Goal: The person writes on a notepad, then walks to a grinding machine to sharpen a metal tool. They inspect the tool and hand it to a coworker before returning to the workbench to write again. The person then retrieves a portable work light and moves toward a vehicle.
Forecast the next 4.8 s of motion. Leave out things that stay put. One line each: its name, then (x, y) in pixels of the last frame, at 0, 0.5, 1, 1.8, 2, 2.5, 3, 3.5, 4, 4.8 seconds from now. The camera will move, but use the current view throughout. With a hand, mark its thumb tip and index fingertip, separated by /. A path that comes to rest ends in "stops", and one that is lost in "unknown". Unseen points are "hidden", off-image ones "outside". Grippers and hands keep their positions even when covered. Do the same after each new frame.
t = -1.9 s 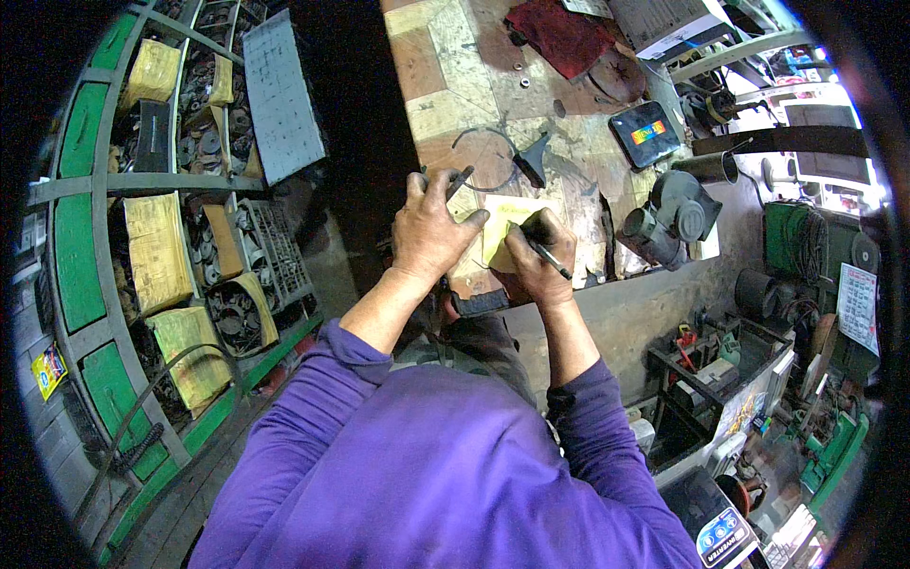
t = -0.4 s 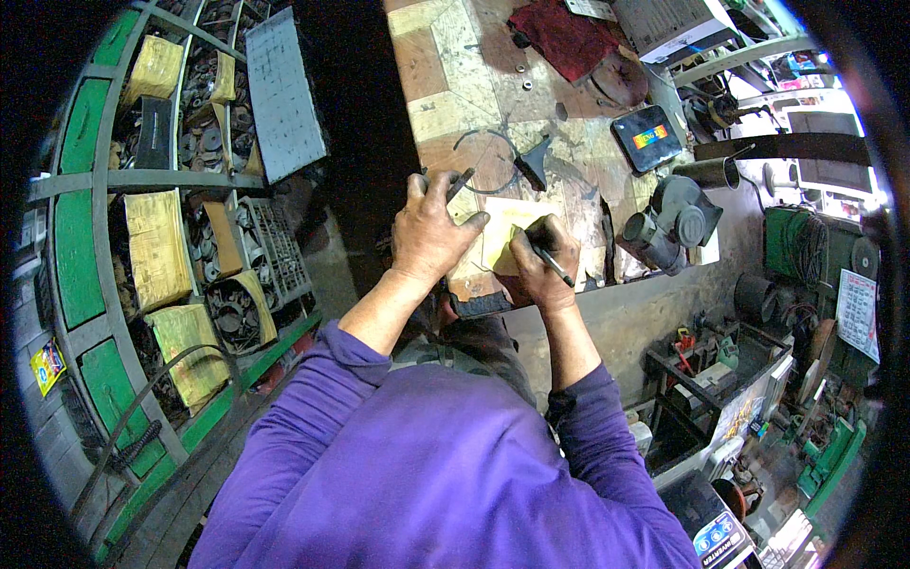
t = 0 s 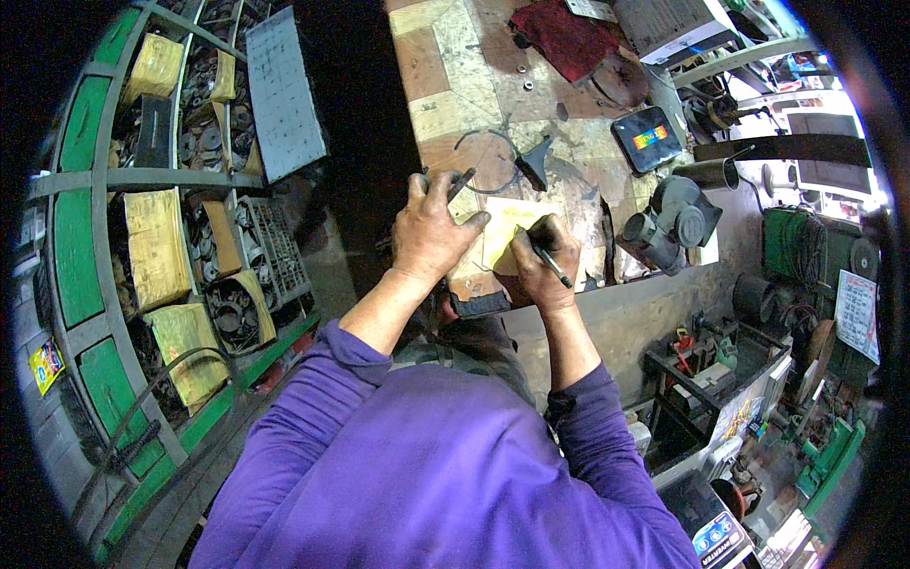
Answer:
right hand: (518, 230)/(535, 238) (524, 236)/(535, 237) (515, 234)/(525, 234) (510, 230)/(524, 224) (510, 230)/(524, 224) (515, 226)/(528, 230) (511, 227)/(523, 224) (508, 227)/(524, 227) (511, 227)/(520, 222) (508, 229)/(524, 230)

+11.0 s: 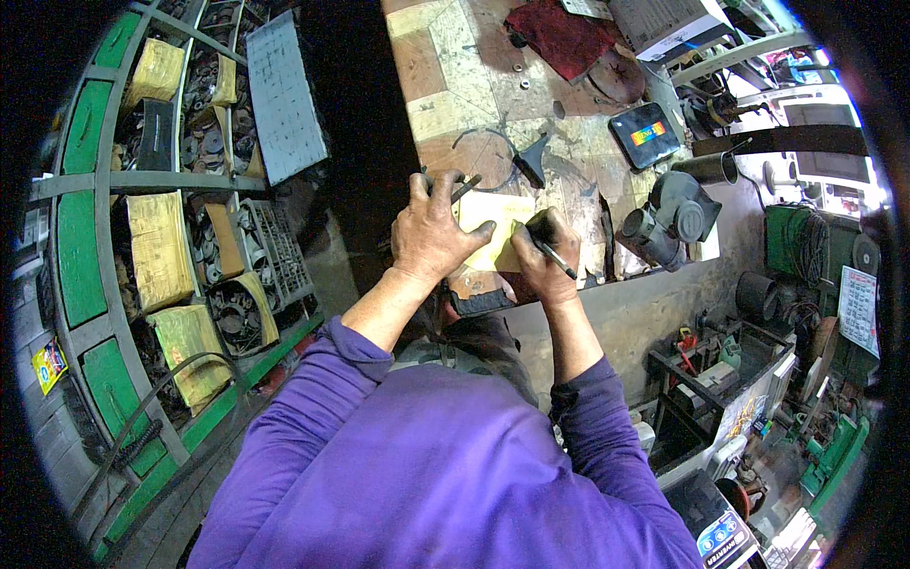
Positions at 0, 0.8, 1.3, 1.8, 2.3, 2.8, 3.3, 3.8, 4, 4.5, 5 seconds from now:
black pen: (550, 253) (550, 249) (551, 250) (550, 249) (561, 270) (601, 266) (566, 274) (570, 312) (566, 287) (556, 247) (550, 245)
small dark metal tool bit: (466, 186) (466, 183) (467, 183) (466, 184) (464, 183) (416, 172) (442, 191) (448, 193) (451, 193) stops
left hand: (485, 226)/(456, 175) (486, 222)/(457, 173) (487, 222)/(456, 176) (488, 223)/(457, 175) (486, 220)/(455, 173) (445, 195)/(432, 178) (466, 225)/(447, 210) (473, 233)/(449, 208) (478, 233)/(449, 206) (482, 230)/(449, 194) (481, 233)/(450, 191)
right hand: (517, 226)/(535, 231) (518, 222)/(538, 229) (519, 222)/(535, 227) (519, 223)/(538, 231) (544, 238)/(551, 230) (561, 267)/(568, 263) (536, 288)/(549, 306) (544, 288)/(549, 277) (541, 259)/(549, 252) (523, 221)/(538, 229) (522, 221)/(534, 227)

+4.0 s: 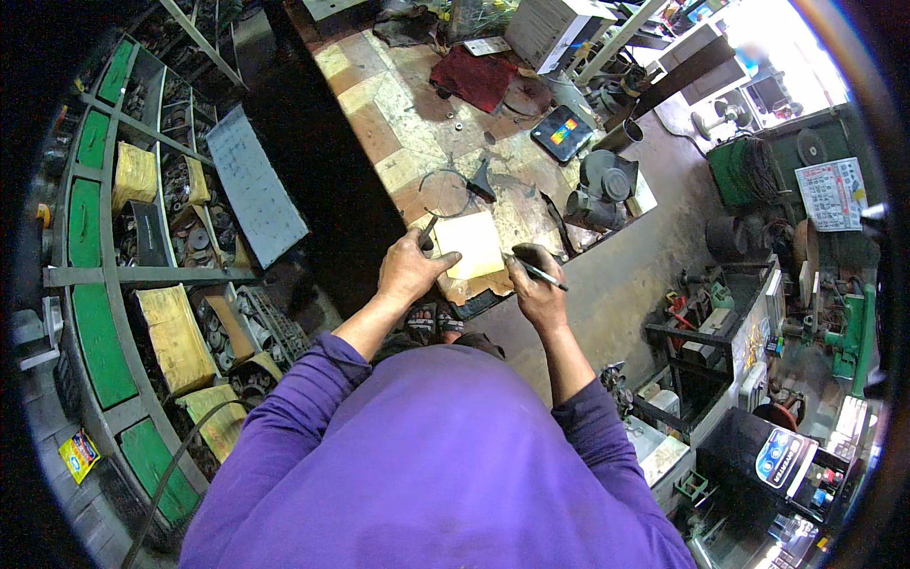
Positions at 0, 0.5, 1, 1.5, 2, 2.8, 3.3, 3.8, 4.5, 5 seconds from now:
yellow note paper: (469, 245) (469, 245) (469, 245) (469, 245) (464, 252) (434, 244) (703, 282) (703, 286) (737, 180) (739, 132)
black pen: (537, 272) (521, 248) (516, 248) (549, 257) (535, 254) (534, 233) (534, 233) hidden hidden hidden
small dark metal tool bit: (427, 232) (430, 230) (430, 230) (431, 228) (430, 230) (389, 252) (687, 256) (727, 177) (726, 105) (715, 58)
left hand: (457, 256)/(428, 244) (460, 253)/(425, 234) (459, 256)/(426, 232) (458, 255)/(425, 233) (455, 256)/(425, 230) (417, 261)/(406, 247) (691, 274)/(679, 271) (734, 191)/(721, 184) (732, 112)/(722, 105) (721, 64)/(712, 59)
right hand: (512, 259)/(517, 253) (489, 237)/(503, 240) (488, 238)/(500, 240) (538, 236)/(526, 257) (510, 241)/(516, 239) (556, 287)/(562, 286) (712, 287)/(703, 264) (711, 294)/(709, 297) (739, 175)/(738, 178) (748, 133)/(747, 137)

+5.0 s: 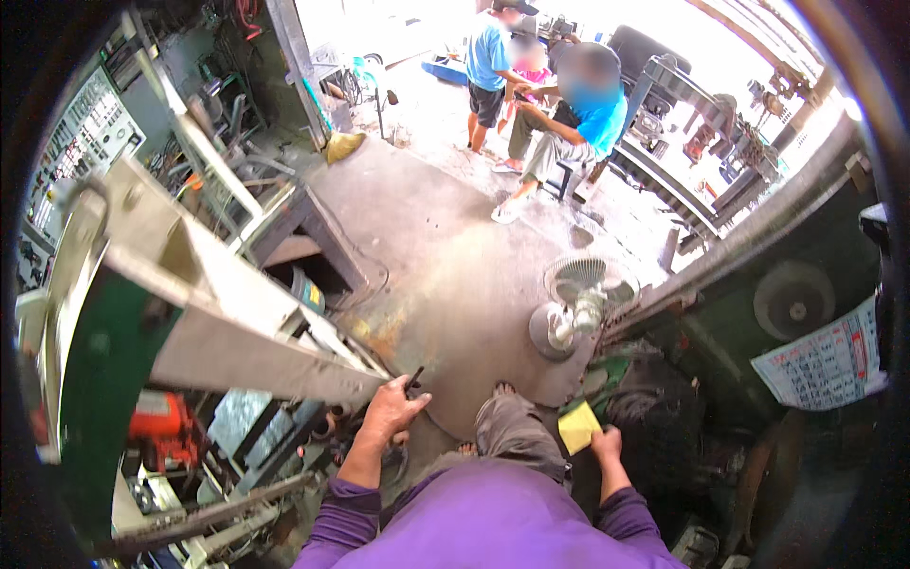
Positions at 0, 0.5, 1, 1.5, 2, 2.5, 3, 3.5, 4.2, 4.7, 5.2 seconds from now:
yellow note paper: (579, 428) (515, 220) (491, 155) (448, 103) (440, 61) (463, 66) (471, 66) (484, 58) (484, 58) hidden hidden
small dark metal tool bit: (414, 378) (372, 257) (354, 194) (349, 145) (367, 103) (379, 75) (372, 74) (380, 82) (425, 90) (462, 99) (479, 125)
left hand: (427, 398)/(411, 383) (382, 334)/(379, 348) (365, 198)/(361, 205) (359, 144)/(354, 150) (336, 107)/(333, 110) (385, 75)/(381, 78) (377, 73)/(372, 77) (383, 84)/(379, 85) (439, 80)/(436, 79) (453, 99)/(456, 96) (471, 122)/(472, 125)
right hand: (597, 432)/(601, 431) (528, 213)/(528, 214) (503, 147)/(506, 151) (455, 95)/(458, 99) (442, 56)/(442, 58) (464, 60)/(463, 61) (470, 59)/(468, 60) (442, 98)/(449, 103) (411, 115)/(406, 117) (383, 121)/(381, 122) (389, 147)/(385, 148)

